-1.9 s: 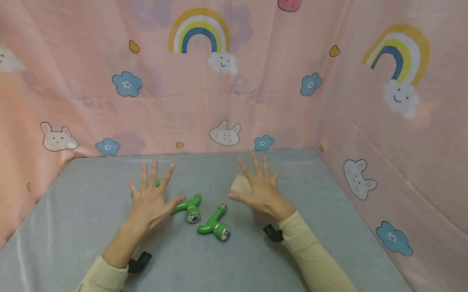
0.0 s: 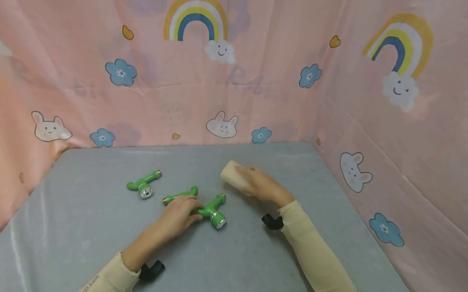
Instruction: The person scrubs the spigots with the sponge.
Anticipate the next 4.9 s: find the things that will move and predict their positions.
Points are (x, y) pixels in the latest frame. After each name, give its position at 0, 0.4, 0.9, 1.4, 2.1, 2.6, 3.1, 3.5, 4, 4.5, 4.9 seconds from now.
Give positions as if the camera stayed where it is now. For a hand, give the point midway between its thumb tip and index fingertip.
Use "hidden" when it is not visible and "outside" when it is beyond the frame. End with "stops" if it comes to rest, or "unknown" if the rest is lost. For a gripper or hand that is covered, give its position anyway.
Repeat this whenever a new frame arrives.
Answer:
green spigot with chrome knob: (213, 211) (211, 200) (206, 193) (203, 190) (199, 190) (194, 187) (193, 186) (189, 185) (194, 186) stops
beige sponge: (237, 176) (222, 178) (229, 167) (231, 169) (230, 165) (232, 172) (226, 177) (213, 180) (222, 170) (220, 178) (233, 172)
left hand: (210, 211) (211, 200) (205, 194) (203, 194) (199, 188) (197, 180) (195, 180) (195, 181) (194, 181) (199, 189) (198, 187)
right hand: (245, 177) (233, 179) (239, 169) (239, 169) (239, 170) (241, 175) (235, 180) (225, 183) (233, 175) (229, 180) (240, 174)

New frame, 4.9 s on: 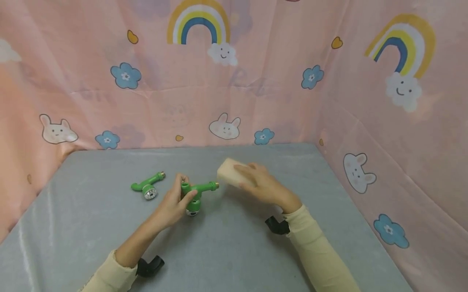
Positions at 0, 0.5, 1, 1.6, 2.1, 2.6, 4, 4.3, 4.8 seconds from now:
green spigot with chrome knob: (197, 190) (195, 191) (189, 182) (192, 181) (197, 182) (201, 183) (190, 183) (192, 183) (197, 184)
beige sponge: (235, 174) (224, 183) (210, 182) (215, 179) (225, 170) (219, 170) (221, 180) (220, 176) (230, 173)
left hand: (201, 188) (201, 190) (206, 185) (200, 179) (200, 180) (201, 181) (198, 179) (199, 179) (201, 182)
right hand: (242, 175) (233, 183) (223, 183) (229, 180) (235, 174) (230, 175) (232, 183) (232, 181) (239, 177)

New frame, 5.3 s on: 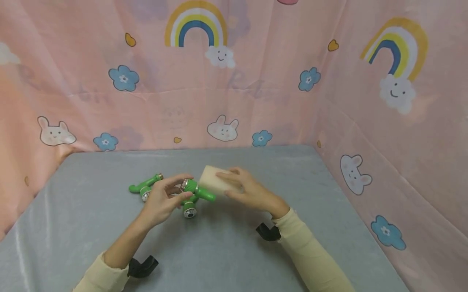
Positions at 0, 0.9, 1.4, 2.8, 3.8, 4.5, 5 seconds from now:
green spigot with chrome knob: (196, 190) (204, 192) (202, 194) (192, 186) (187, 181) (192, 187) (193, 193)
beige sponge: (218, 181) (231, 167) (231, 170) (224, 167) (230, 172) (226, 164) (214, 174)
left hand: (200, 185) (204, 190) (204, 188) (194, 177) (194, 177) (198, 185) (201, 188)
right hand: (228, 181) (239, 171) (239, 171) (233, 173) (239, 177) (235, 172) (227, 180)

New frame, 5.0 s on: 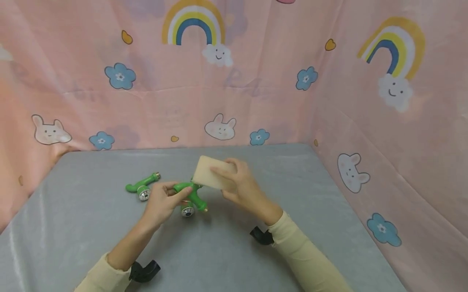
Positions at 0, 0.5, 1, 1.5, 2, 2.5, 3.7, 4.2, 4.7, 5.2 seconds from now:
green spigot with chrome knob: (191, 192) (184, 187) (190, 190) (193, 190) (189, 188) (186, 183) (190, 188) (184, 177) (173, 172) (173, 172)
beige sponge: (212, 174) (208, 179) (218, 173) (224, 183) (214, 182) (210, 171) (208, 169) (209, 171) (218, 178) (204, 176)
left hand: (199, 187) (198, 187) (197, 190) (198, 190) (198, 187) (191, 180) (195, 181) (187, 173) (177, 167) (175, 170)
right hand: (225, 179) (223, 182) (231, 179) (234, 183) (227, 180) (225, 174) (220, 174) (222, 175) (227, 178) (217, 181)

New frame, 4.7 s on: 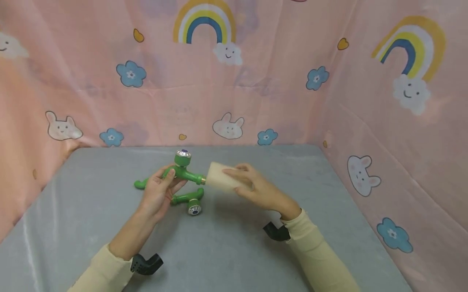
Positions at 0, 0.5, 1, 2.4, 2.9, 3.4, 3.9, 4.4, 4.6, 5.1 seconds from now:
green spigot with chrome knob: (181, 171) (181, 170) (181, 171) (186, 178) (189, 179) (198, 179) (202, 186) (192, 185) (191, 183) (187, 187)
beige sponge: (225, 178) (212, 176) (212, 171) (210, 172) (217, 168) (225, 174) (225, 167) (231, 173) (228, 170) (217, 184)
left hand: (185, 166) (183, 169) (183, 169) (195, 174) (196, 175) (206, 180) (209, 184) (203, 184) (202, 181) (194, 178)
right hand: (235, 179) (224, 181) (226, 176) (224, 179) (231, 174) (237, 178) (239, 173) (242, 177) (240, 176) (228, 187)

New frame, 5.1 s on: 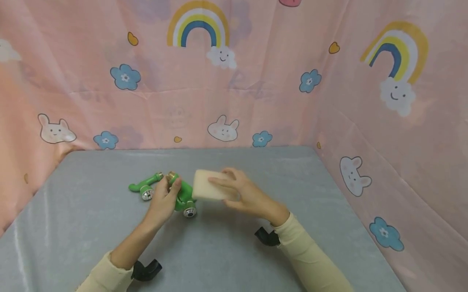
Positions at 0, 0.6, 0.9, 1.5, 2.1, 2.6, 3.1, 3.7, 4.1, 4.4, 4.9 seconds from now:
green spigot with chrome knob: (183, 190) (194, 197) (193, 188) (199, 193) (208, 201) (211, 203) (217, 221) stops
beige sponge: (212, 186) (211, 180) (222, 172) (226, 171) (227, 175) (234, 170) (232, 172) (231, 172) (232, 171) (231, 171) (228, 175)
left hand: (189, 180) (205, 186) (205, 189) (206, 189) (212, 199) (215, 206) (219, 217) (218, 218) (209, 202) (194, 185) (168, 176)
right hand: (224, 188) (224, 185) (232, 179) (236, 176) (239, 178) (244, 174) (242, 175) (241, 175) (242, 174) (241, 175) (238, 179)

